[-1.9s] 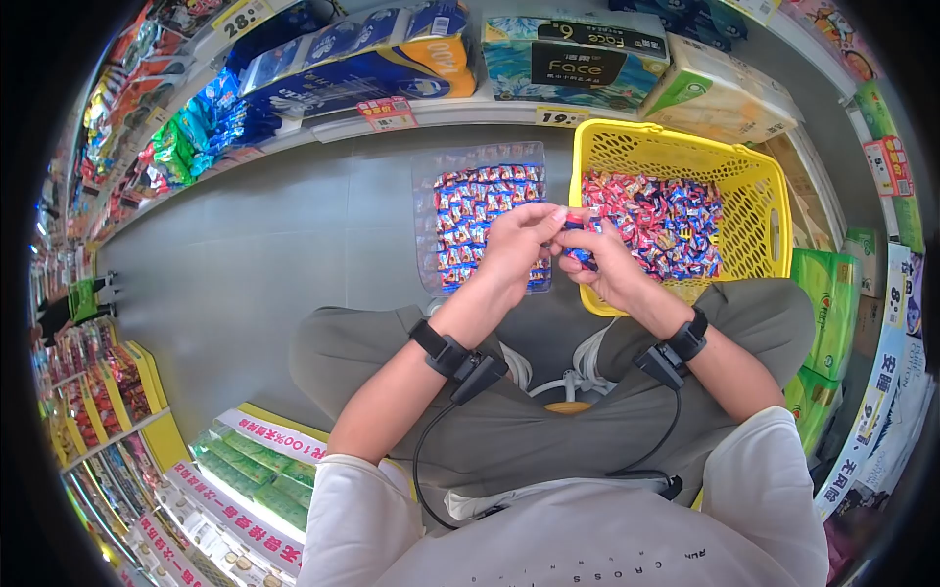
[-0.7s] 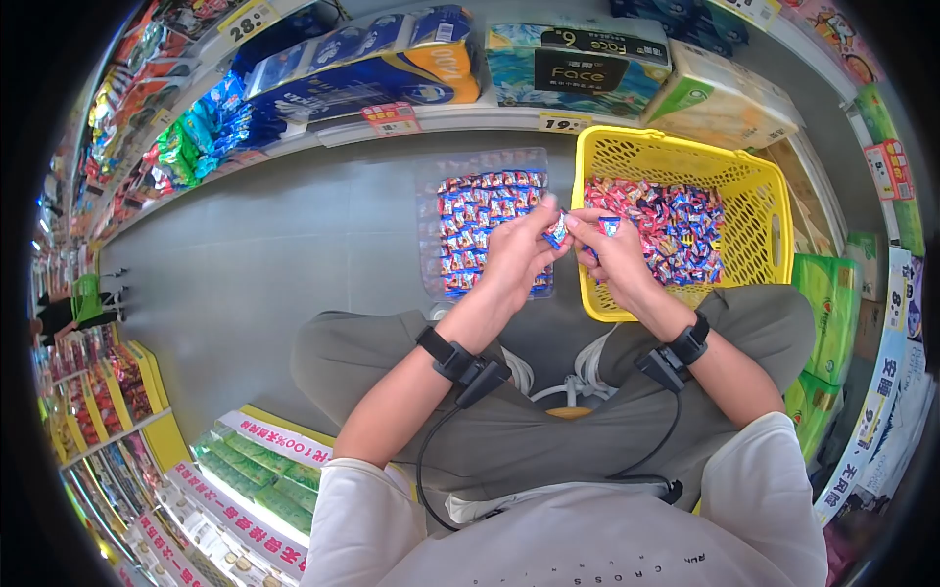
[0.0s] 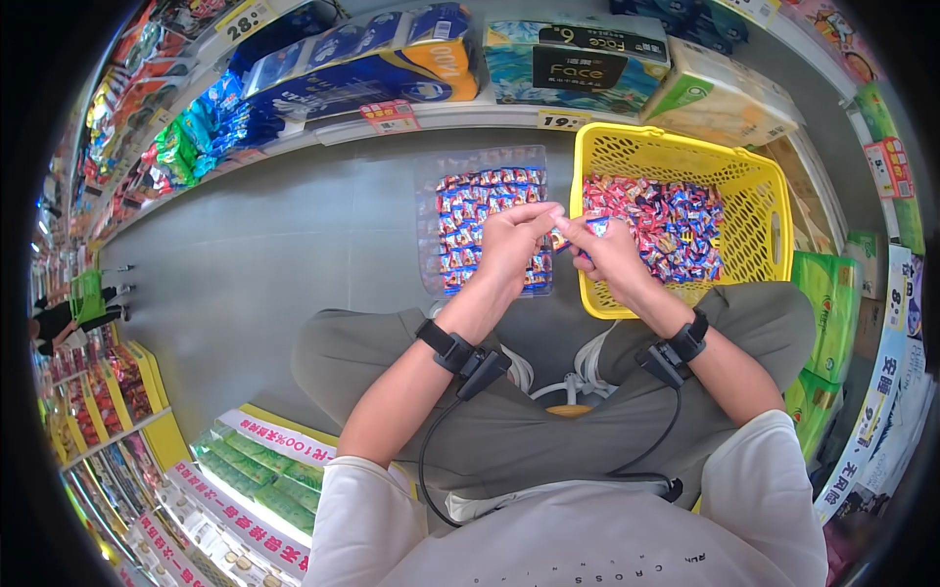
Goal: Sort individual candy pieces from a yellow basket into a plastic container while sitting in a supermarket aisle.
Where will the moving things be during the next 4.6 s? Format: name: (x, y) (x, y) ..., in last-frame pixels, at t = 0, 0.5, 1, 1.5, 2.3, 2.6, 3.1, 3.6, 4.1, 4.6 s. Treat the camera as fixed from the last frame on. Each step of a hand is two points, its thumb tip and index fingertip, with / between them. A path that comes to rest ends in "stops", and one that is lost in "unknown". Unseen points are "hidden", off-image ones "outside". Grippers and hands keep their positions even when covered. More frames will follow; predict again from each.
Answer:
handful of wrapped candies: (592, 235) (605, 232) (603, 237) (601, 240) (591, 249) (586, 252) (592, 255) (598, 231) (600, 230) (612, 235)
blue wrapped candy: (560, 236) (573, 219) (513, 211) (490, 233) hidden hidden hidden hidden hidden hidden
left hand: (555, 208)/(554, 205) (568, 230)/(575, 235) (515, 212)/(516, 212) (497, 236)/(496, 240) (505, 237)/(496, 247) (539, 199)/(540, 203) (570, 229)/(562, 210) (565, 232)/(560, 212) (563, 215)/(567, 207) (582, 229)/(584, 232)
right hand: (566, 216)/(568, 232) (580, 208)/(582, 216) (584, 210)/(580, 213) (584, 216)/(582, 221) (581, 219)/(573, 223) (581, 223)/(560, 217) (585, 231)/(567, 216) (571, 218)/(566, 228) (571, 218)/(567, 227) (592, 203)/(593, 212)

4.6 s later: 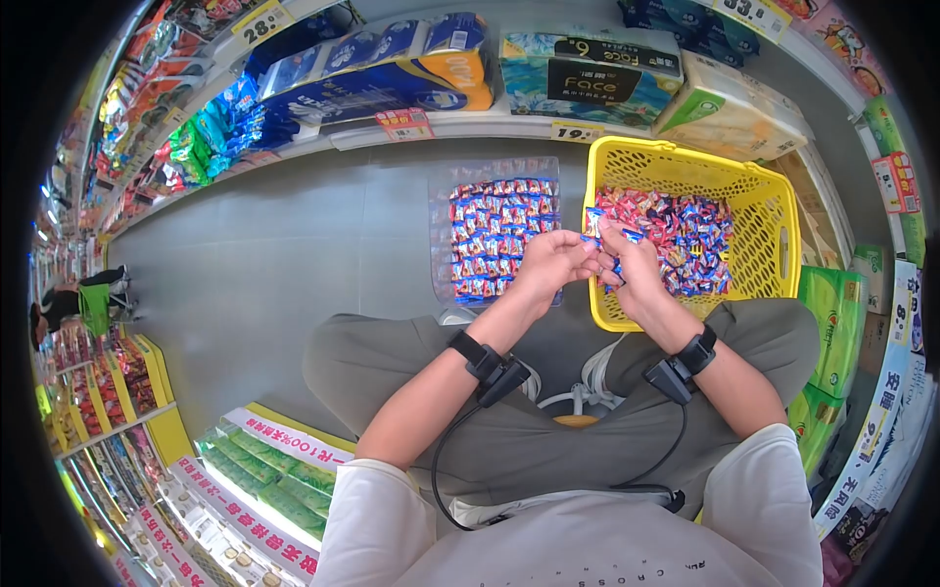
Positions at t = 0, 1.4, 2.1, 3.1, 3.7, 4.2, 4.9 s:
handful of wrapped candies: (623, 249) (618, 256) (603, 259) (613, 272) (612, 273) (612, 274) (605, 280)
blue wrapped candy: hidden hidden hidden (595, 240) (478, 222) (463, 233) hidden
left hand: (593, 243)/(596, 246) (493, 221)/(497, 232) (600, 240)/(594, 248) (590, 249)/(591, 250) (480, 226)/(485, 229) (470, 231)/(474, 238) (469, 236)/(473, 237)
right hand: (604, 217)/(605, 226) (598, 223)/(593, 234) (571, 255)/(588, 241) (603, 222)/(605, 237) (600, 229)/(601, 233) (598, 232)/(596, 235) (597, 244)/(591, 238)

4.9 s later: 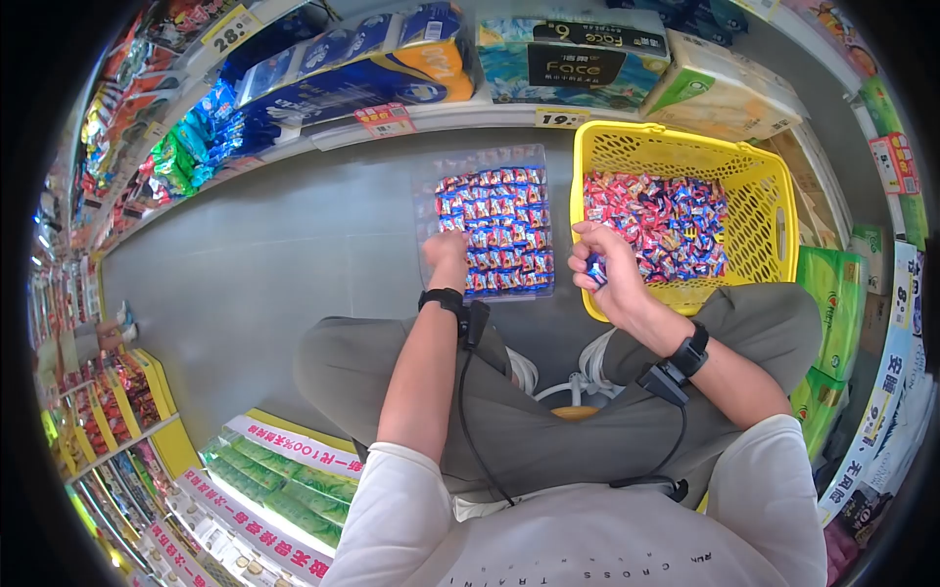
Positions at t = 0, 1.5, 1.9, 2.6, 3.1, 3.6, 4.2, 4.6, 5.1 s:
blue wrapped candy: hidden (566, 226) (580, 231) (450, 207) (446, 211) hidden hidden hidden hidden
blue wrapped candy: hidden hidden hidden (605, 253) (603, 252) (584, 247) (574, 235) (566, 230) (577, 234)
left hand: (456, 229)/(460, 231) (550, 214)/(551, 218) (567, 232)/(572, 236) (454, 206)/(456, 206) (450, 212)/(450, 215) (471, 207)/(473, 208) (565, 223)/(570, 225) (559, 219)/(560, 222) (569, 235)/(569, 231)
right hand: (586, 233)/(580, 227) (580, 223)/(576, 228) (598, 212)/(591, 219) (596, 220)/(595, 228) (593, 220)/(594, 226) (587, 229)/(589, 213) (569, 243)/(566, 209) (577, 225)/(572, 228) (583, 221)/(579, 227)

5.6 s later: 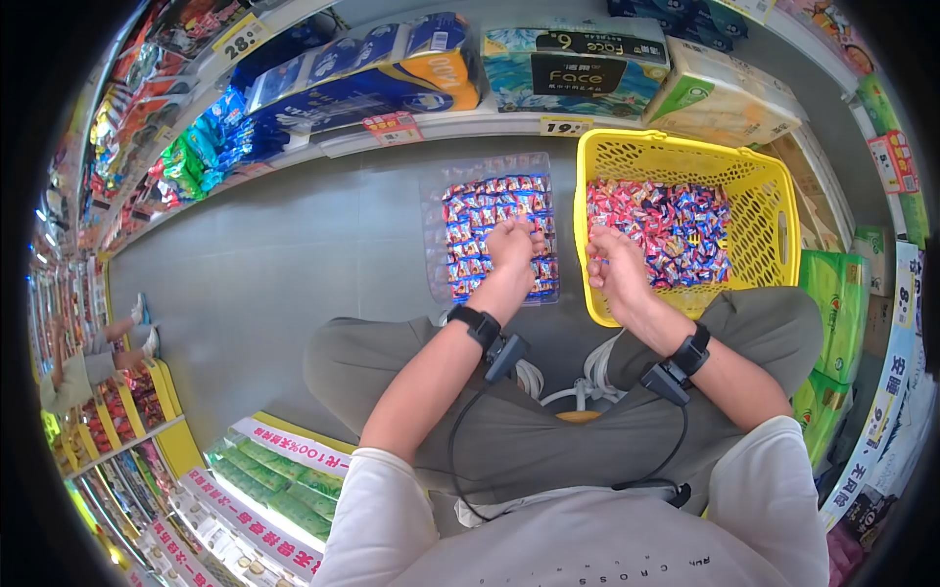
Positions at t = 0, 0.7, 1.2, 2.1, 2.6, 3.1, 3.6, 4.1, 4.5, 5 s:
blue wrapped candy: (520, 216) (504, 204) hidden hidden hidden hidden hidden hidden hidden hidden
handful of wrapped candies: hidden hidden hidden hidden (669, 251) (645, 235) (630, 234) (657, 226) (661, 226) (665, 227)
red wrapped candy: hidden hidden hidden hidden hidden hidden hidden (639, 223) (642, 201) hidden
left hand: (524, 215)/(529, 215) (504, 201)/(509, 205) (560, 202)/(565, 203) (621, 221)/(616, 214) (623, 226)/(617, 218) (611, 220)/(606, 210) (632, 229)/(623, 215) (635, 216)/(631, 213) (644, 208)/(639, 201) (631, 195)/(624, 208)
right hand: (596, 233)/(595, 228) (593, 240)/(592, 233) (608, 230)/(604, 229) (672, 254)/(678, 259) (661, 246)/(662, 248) (647, 212)/(643, 214) (636, 216)/(634, 203) (673, 202)/(662, 192) (685, 203)/(668, 204) (680, 198)/(664, 210)

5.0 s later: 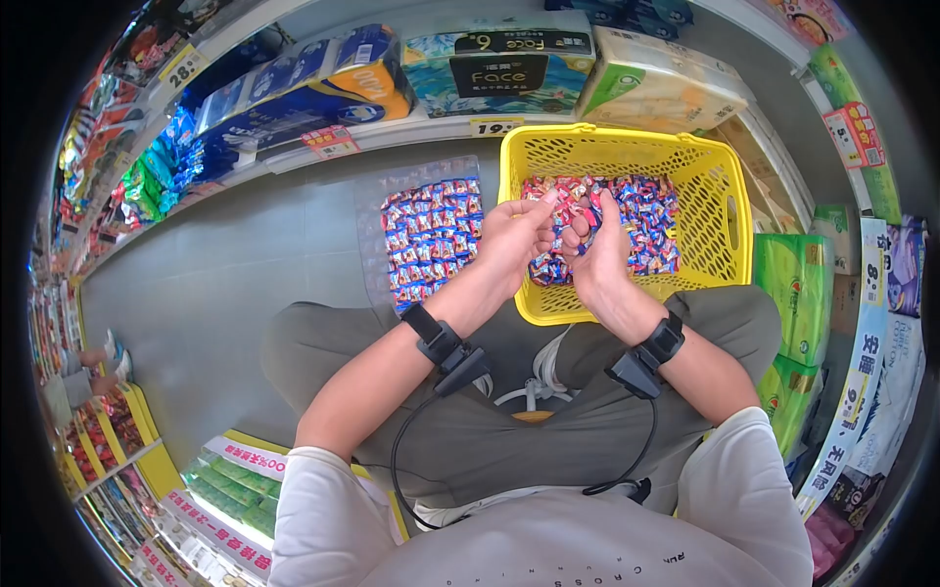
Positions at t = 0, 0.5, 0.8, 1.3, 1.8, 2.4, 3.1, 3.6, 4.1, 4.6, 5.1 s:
handful of wrapped candies: (589, 220) (552, 222) (509, 233) (511, 234) (506, 230) (525, 232) (523, 256) (520, 259) (491, 271) (515, 265) hidden
blue wrapped candy: hidden hidden hidden (461, 214) (469, 221) (487, 225) (415, 241) hidden hidden hidden hidden
blue wrapped candy: hidden hidden hidden hidden hidden hidden hidden hidden (474, 246) (493, 239) (489, 234)
left hand: (549, 191)/(544, 205) (524, 194)/(542, 204) (491, 211)/(502, 205) (448, 213)/(456, 212) (466, 228)/(470, 233) (477, 228)/(481, 228) (412, 239)/(417, 243) (415, 253)/(422, 256) (473, 222)/(478, 220) (478, 232)/(483, 229) (481, 238)/(491, 233)
right hand: (604, 189)/(587, 203) (565, 195)/(556, 185) (515, 210)/(500, 197) (494, 200)/(486, 203) (479, 209)/(478, 213) (495, 208)/(500, 212) (505, 226)/(502, 223) (500, 229)/(501, 229) (486, 225)/(475, 237) (499, 210)/(500, 229) (496, 215)/(490, 224)

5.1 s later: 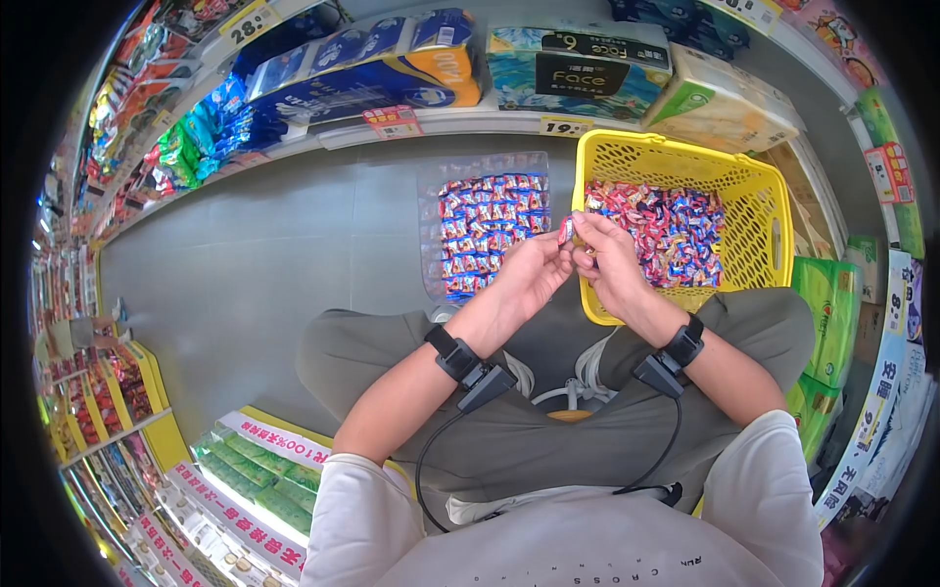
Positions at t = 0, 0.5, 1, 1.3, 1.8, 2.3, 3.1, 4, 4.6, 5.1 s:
blue wrapped candy: (568, 230) (559, 225) (558, 238) (570, 226) (567, 226) (504, 227) (493, 229) hidden hidden hidden
blue wrapped candy: hidden hidden hidden hidden hidden hidden (591, 263) (575, 242) (535, 225) (501, 227)
left hand: (558, 233)/(568, 229) (546, 227)/(551, 227) (541, 225)/(546, 227) (564, 239)/(567, 245) (555, 238)/(559, 240) (502, 229)/(505, 232) (489, 233)/(491, 239) (555, 215)/(555, 219) (531, 229)/(532, 230) (499, 236)/(502, 233)
right hand: (581, 213)/(572, 220) (580, 222)/(587, 235) (560, 229)/(564, 239) (575, 220)/(577, 230) (577, 221)/(579, 231) (579, 227)/(585, 236) (579, 227)/(586, 238) (577, 225)/(573, 206) (586, 237)/(592, 219) (586, 244)/(585, 229)

